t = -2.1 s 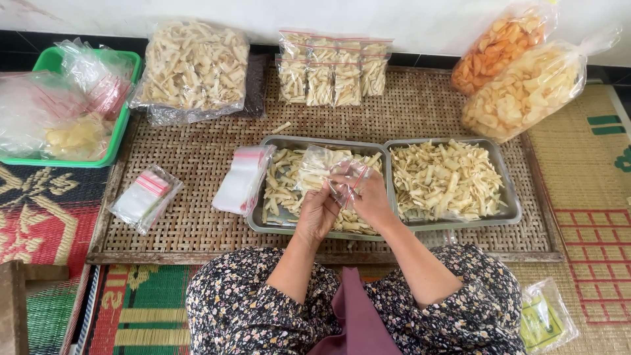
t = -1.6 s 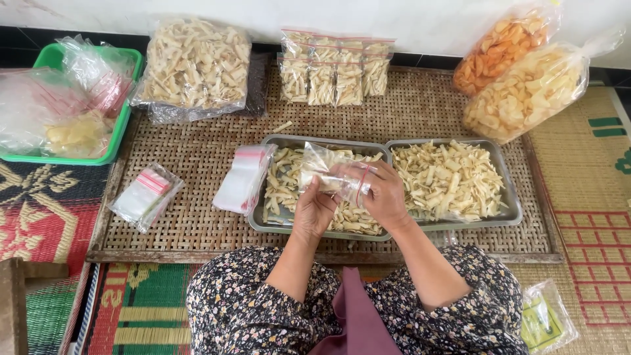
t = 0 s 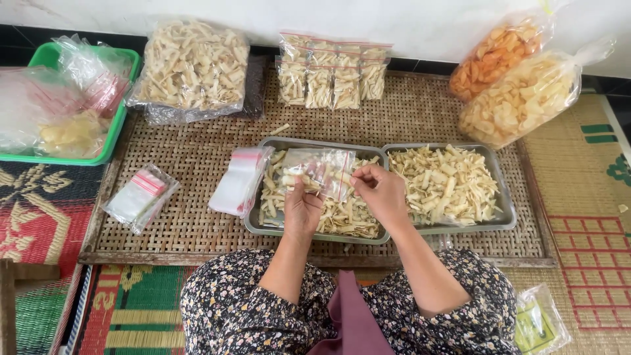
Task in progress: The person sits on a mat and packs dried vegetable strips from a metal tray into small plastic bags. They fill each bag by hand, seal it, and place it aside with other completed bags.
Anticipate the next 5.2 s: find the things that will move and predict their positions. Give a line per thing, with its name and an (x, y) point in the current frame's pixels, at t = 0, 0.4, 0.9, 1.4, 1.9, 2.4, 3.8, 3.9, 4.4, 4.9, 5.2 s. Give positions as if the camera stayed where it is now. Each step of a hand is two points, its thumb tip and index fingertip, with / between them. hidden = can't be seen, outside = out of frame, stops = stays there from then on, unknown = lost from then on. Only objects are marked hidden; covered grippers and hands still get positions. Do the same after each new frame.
small clear zip bag with red seal: (318, 172) (327, 178) (329, 178) (318, 171) (316, 170) (315, 171) (324, 173) (320, 173) (321, 172) (326, 173) (330, 173)
left hand: (297, 180)/(304, 172) (319, 185)/(327, 179) (332, 188)/(338, 181) (303, 182)/(312, 179) (309, 184)/(311, 179) (308, 185)/(311, 181) (316, 186)/(321, 185) (316, 181)/(322, 183) (319, 181)/(325, 176) (322, 186)/(326, 183) (326, 187)/(332, 185)
right hand: (354, 183)/(354, 179) (343, 187)/(344, 180) (346, 184)/(340, 177) (341, 223)/(341, 207) (346, 213)/(346, 212) (364, 181)/(365, 178) (357, 174)/(362, 171) (357, 178)/(359, 176) (360, 175)/(354, 169) stops

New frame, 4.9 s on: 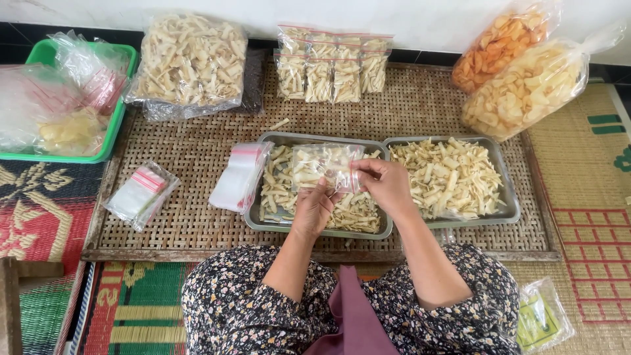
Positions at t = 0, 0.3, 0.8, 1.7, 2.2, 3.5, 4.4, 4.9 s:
left hand: (323, 181)/(328, 178) (327, 182)/(334, 180) (326, 180)/(332, 176) (327, 180)/(337, 166) (303, 174)/(328, 163) (300, 168)/(301, 165) (301, 170)/(307, 159) (301, 177)/(301, 160)
right hand: (359, 177)/(352, 167) (360, 174)/(354, 166) (349, 175)/(347, 167) (345, 178)/(340, 173) (355, 179)/(355, 171) (357, 178)/(362, 155) (350, 183)/(359, 144) (344, 188)/(345, 180)

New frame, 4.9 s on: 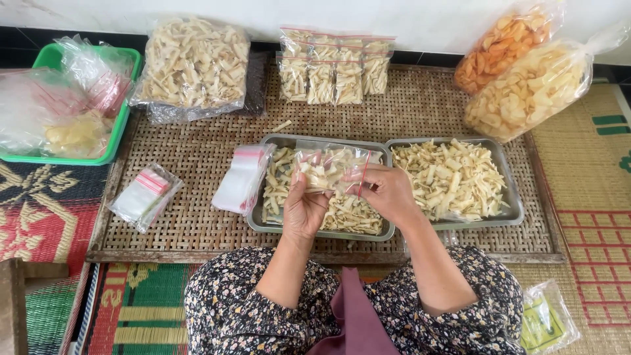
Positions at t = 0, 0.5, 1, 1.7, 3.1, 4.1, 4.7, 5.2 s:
small clear zip bag with red seal: (332, 171) (327, 174) (322, 176) (322, 173) (330, 175) (317, 168) (314, 168) (321, 172)
left hand: (303, 179)/(303, 162) (290, 171)/(302, 160) (283, 176)/(297, 164) (279, 177)/(297, 164) (305, 177)/(316, 166) (284, 170)/(297, 156) (278, 178)/(294, 163) (290, 180)/(306, 166)
right hand: (346, 189)/(346, 182) (348, 195)/(341, 188) (349, 219)/(353, 203) (361, 202)/(356, 201) (341, 202)/(335, 195) (352, 205)/(350, 200) (359, 184)/(359, 183) (350, 182)/(353, 184)

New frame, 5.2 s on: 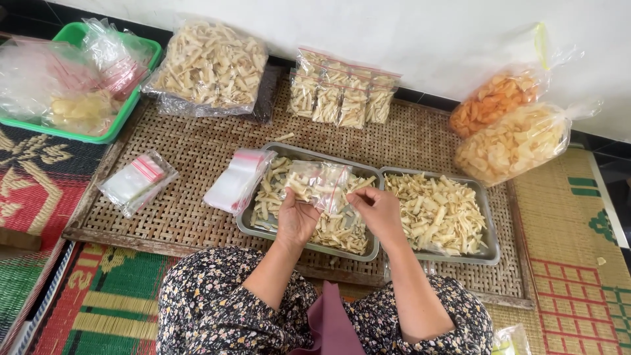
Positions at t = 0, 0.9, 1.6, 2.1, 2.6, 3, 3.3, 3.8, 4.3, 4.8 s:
small clear zip bag with red seal: (317, 185) (322, 186) (322, 183) (327, 186) stops
left hand: (285, 189)/(303, 178) (290, 184)/(308, 172) (291, 184)/(312, 175) (300, 184)/(321, 175) (316, 191)/(334, 185) (309, 191)/(326, 184) (314, 187)/(331, 182) (292, 182)/(323, 174) (305, 185)/(332, 177) (323, 196)/(337, 183)
right hand: (345, 198)/(347, 200) (349, 195)/(347, 198) (353, 203)/(351, 192) (341, 198)/(345, 191) (339, 198)/(339, 192) (345, 198)/(346, 194) (333, 205)/(336, 200) (347, 198)/(346, 194) (340, 194)/(345, 190) (341, 199)/(341, 192)

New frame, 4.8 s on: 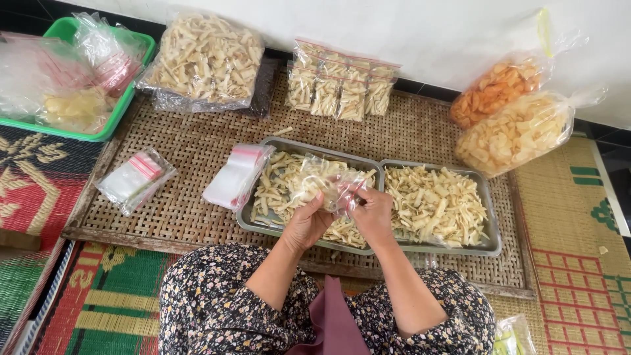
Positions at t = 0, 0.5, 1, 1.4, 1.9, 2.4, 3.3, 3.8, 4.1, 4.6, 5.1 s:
small clear zip bag with red seal: (329, 184) (323, 183) (313, 178) (313, 178) (315, 179) (323, 183) (322, 183) (314, 177) (317, 178) stops
left hand: (321, 191)/(336, 178) (310, 185)/(322, 178) (296, 185)/(302, 189) (295, 186)/(301, 191) (297, 188)/(303, 195) (307, 190)/(312, 199) (307, 191)/(315, 193) (296, 186)/(304, 193) (297, 187)/(305, 195) (305, 186)/(315, 183) (305, 191)/(310, 185)
right hand: (340, 194)/(339, 187) (333, 200)/(332, 198) (347, 215)/(350, 211) (342, 228)/(340, 226) (373, 184)/(374, 178) (359, 186)/(362, 182) (358, 188)/(359, 184) (360, 182)/(361, 176) (358, 184)/(360, 179) (353, 187)/(357, 181) (352, 188)/(354, 182)

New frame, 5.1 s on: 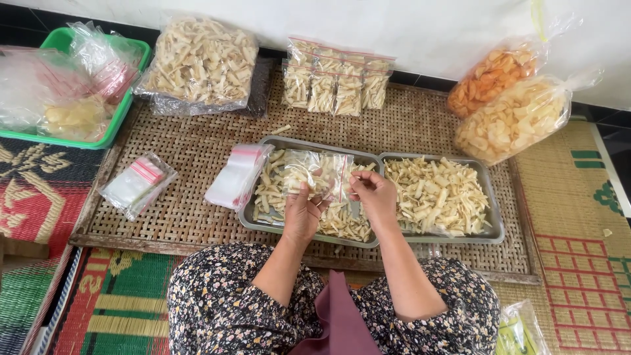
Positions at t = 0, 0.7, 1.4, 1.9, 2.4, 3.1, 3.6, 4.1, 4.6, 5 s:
small clear zip bag with red seal: (318, 175) (320, 175) (318, 174) (321, 176) (320, 177) (325, 178) (328, 181) (343, 179) (342, 179) (337, 181)
left hand: (305, 187)/(310, 181) (307, 185)/(315, 178) (308, 187)/(312, 182) (314, 189)/(316, 189) (312, 189)/(315, 197) (324, 188)/(329, 192) (327, 193)/(329, 200) (324, 185)/(328, 172) (320, 184)/(322, 175) (326, 190)/(324, 178)
right hand: (351, 181)/(353, 176) (351, 183)/(352, 175) (342, 191)/(342, 173) (349, 185)/(345, 175) (358, 175)/(353, 168) (354, 182)/(355, 178) (352, 185)/(352, 182) (367, 179)/(368, 178) (371, 191)/(359, 190) (367, 194)/(348, 192)

